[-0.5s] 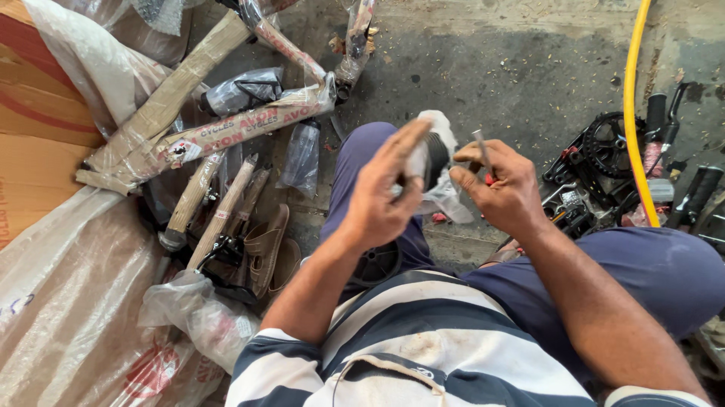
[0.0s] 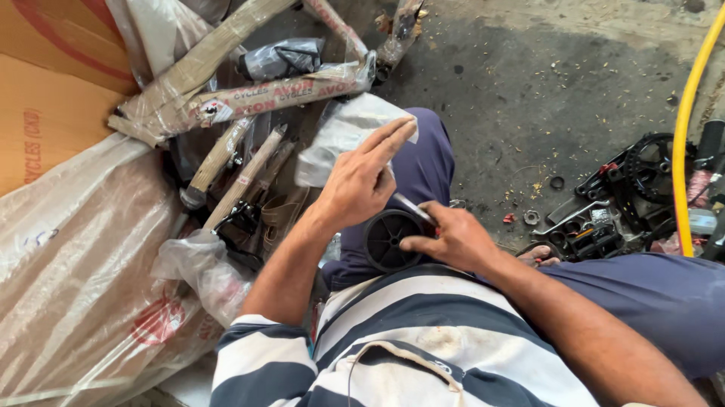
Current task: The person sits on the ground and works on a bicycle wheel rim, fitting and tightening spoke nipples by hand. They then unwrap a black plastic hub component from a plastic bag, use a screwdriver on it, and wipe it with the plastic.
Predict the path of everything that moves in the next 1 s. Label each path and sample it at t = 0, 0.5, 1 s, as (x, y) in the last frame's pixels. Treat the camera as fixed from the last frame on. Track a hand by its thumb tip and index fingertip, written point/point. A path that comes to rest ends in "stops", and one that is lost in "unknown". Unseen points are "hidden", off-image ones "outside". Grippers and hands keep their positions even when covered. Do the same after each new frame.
clear plastic bag with black wheel inside: (346, 136) (393, 151) (428, 140)
black plastic ribbed wheel: (393, 240) (466, 192) (466, 169)
red-handled metal tool: (421, 215) (528, 185) (509, 192)
left hand: (385, 170)/(416, 115) (378, 179)/(409, 123) (425, 187)/(452, 123)
right hand: (406, 243)/(420, 216) (477, 210)/(485, 178) (459, 190)/(504, 151)

